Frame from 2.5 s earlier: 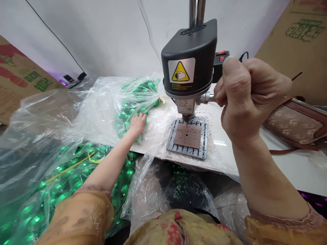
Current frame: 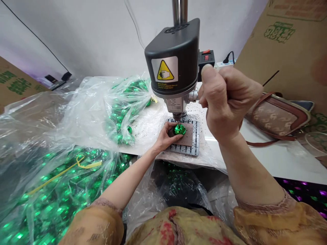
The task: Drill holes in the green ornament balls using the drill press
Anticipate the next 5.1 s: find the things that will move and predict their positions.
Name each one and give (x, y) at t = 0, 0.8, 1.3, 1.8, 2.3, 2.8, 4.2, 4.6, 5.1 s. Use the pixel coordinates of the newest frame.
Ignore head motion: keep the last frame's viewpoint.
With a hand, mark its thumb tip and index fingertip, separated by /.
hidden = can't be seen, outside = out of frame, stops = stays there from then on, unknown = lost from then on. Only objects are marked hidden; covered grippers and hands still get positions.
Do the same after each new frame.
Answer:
drill press feed lever: (198, 96) (199, 101) (200, 104) (198, 98) (196, 99) (197, 98) (199, 97) (199, 96) (200, 101)
green faceted ornament ball: (179, 130) (179, 130) (179, 130) (176, 169) hidden hidden hidden hidden hidden
green faceted ornament ball: (129, 130) (129, 130) (129, 130) (129, 130) (140, 127) (145, 125) (181, 131) (178, 131) (176, 132)
left hand: (183, 136)/(177, 125) (183, 136)/(178, 126) (183, 136)/(177, 126) (182, 174)/(181, 165) (135, 132)/(138, 130) (150, 124)/(149, 118) (184, 135)/(179, 125) stops
right hand: (202, 72)/(208, 107) (200, 108)/(214, 129) (190, 117)/(212, 131) (206, 62)/(208, 100) (207, 66)/(209, 102) (208, 69)/(210, 106) (201, 72)/(213, 109) (201, 98)/(207, 125) (199, 110)/(217, 131)

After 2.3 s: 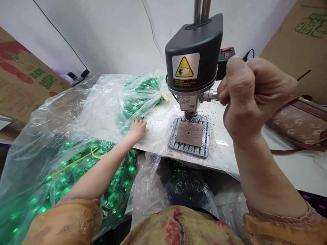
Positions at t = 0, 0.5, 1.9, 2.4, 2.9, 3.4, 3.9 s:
drill press feed lever: (216, 95) (217, 94) (219, 94) (219, 93) (218, 98) (218, 101) (217, 96)
green faceted ornament ball: (153, 122) (157, 121) (195, 128) (193, 127) (190, 128) (191, 128) (186, 178)
left hand: (144, 128)/(147, 127) (160, 121)/(159, 115) (194, 134)/(189, 123) (195, 134)/(188, 125) (195, 134)/(188, 125) (195, 134)/(188, 124) (184, 181)/(186, 173)
right hand: (233, 60)/(229, 100) (234, 64)/(231, 103) (227, 66)/(233, 106) (222, 95)/(224, 123) (217, 107)/(234, 130) (210, 110)/(229, 130) (228, 59)/(228, 97)

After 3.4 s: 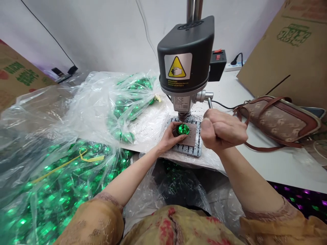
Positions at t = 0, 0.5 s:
green faceted ornament ball: (183, 129) (179, 180)
left hand: (188, 134)/(182, 124) (178, 181)/(180, 173)
right hand: (202, 112)/(220, 131) (219, 61)/(219, 99)

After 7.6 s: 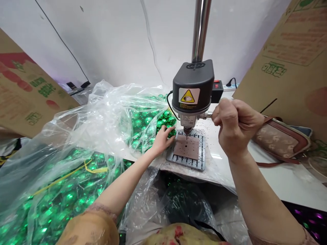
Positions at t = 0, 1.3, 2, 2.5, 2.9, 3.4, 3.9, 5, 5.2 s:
drill press feed lever: (210, 116) (214, 123) (216, 115) (216, 114) (215, 114) (214, 114) (211, 116) (212, 119) (211, 117)
green faceted ornament ball: hidden hidden (179, 140) (185, 139) (186, 140) (188, 142) stops
right hand: (221, 101)/(220, 124) (225, 104)/(225, 122) (222, 101)/(222, 123) (223, 101)/(223, 123) (223, 99)/(222, 123) (224, 105)/(219, 129) (217, 121)/(215, 140) (209, 129)/(218, 146) (221, 96)/(219, 122)

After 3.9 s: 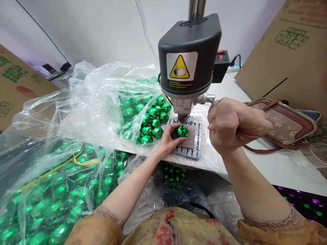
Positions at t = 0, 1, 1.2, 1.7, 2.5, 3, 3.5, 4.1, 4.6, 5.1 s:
green faceted ornament ball: hidden hidden hidden (158, 135) (175, 130) (181, 131) (182, 130) (182, 131) (182, 132) (180, 171)
left hand: (187, 138)/(181, 126) (187, 137)/(181, 126) (186, 137)/(178, 129) (163, 139)/(163, 135) (177, 135)/(175, 125) (185, 136)/(181, 124) (186, 136)/(181, 125) (186, 137)/(182, 125) (187, 137)/(181, 125) (189, 176)/(184, 165)
right hand: (218, 106)/(214, 132) (207, 118)/(216, 138) (230, 65)/(222, 108) (235, 63)/(223, 105) (231, 70)/(224, 108) (233, 69)/(229, 108) (222, 97)/(219, 127) (209, 114)/(223, 135) (204, 125)/(225, 144) (236, 54)/(228, 97)

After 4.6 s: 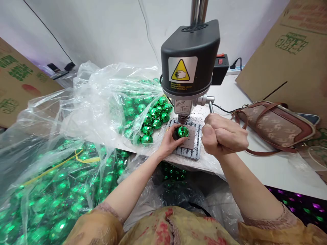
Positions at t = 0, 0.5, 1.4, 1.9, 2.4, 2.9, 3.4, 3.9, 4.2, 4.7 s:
drill press feed lever: (211, 107) (212, 101) (212, 101) (214, 99) (213, 98) (212, 101) (211, 105) (210, 99) (212, 103) (210, 101)
green faceted ornament ball: (182, 132) (180, 170) hidden hidden hidden hidden hidden hidden hidden hidden
green faceted ornament ball: hidden hidden (174, 129) (181, 130) (182, 131) (182, 131) (182, 131) (182, 131) (181, 176) hidden
left hand: (187, 138)/(181, 125) (188, 176)/(183, 165) (176, 129)/(171, 123) (184, 135)/(179, 124) (187, 137)/(181, 125) (187, 137)/(181, 126) (187, 137)/(182, 125) (187, 136)/(180, 125) (186, 181)/(185, 170) (162, 131)/(165, 123)
right hand: (203, 125)/(223, 144) (233, 58)/(226, 99) (233, 64)/(224, 104) (229, 66)/(224, 106) (222, 88)/(219, 120) (215, 105)/(224, 131) (205, 119)/(223, 138) (226, 79)/(221, 114) (237, 52)/(230, 99) (237, 59)/(232, 101)

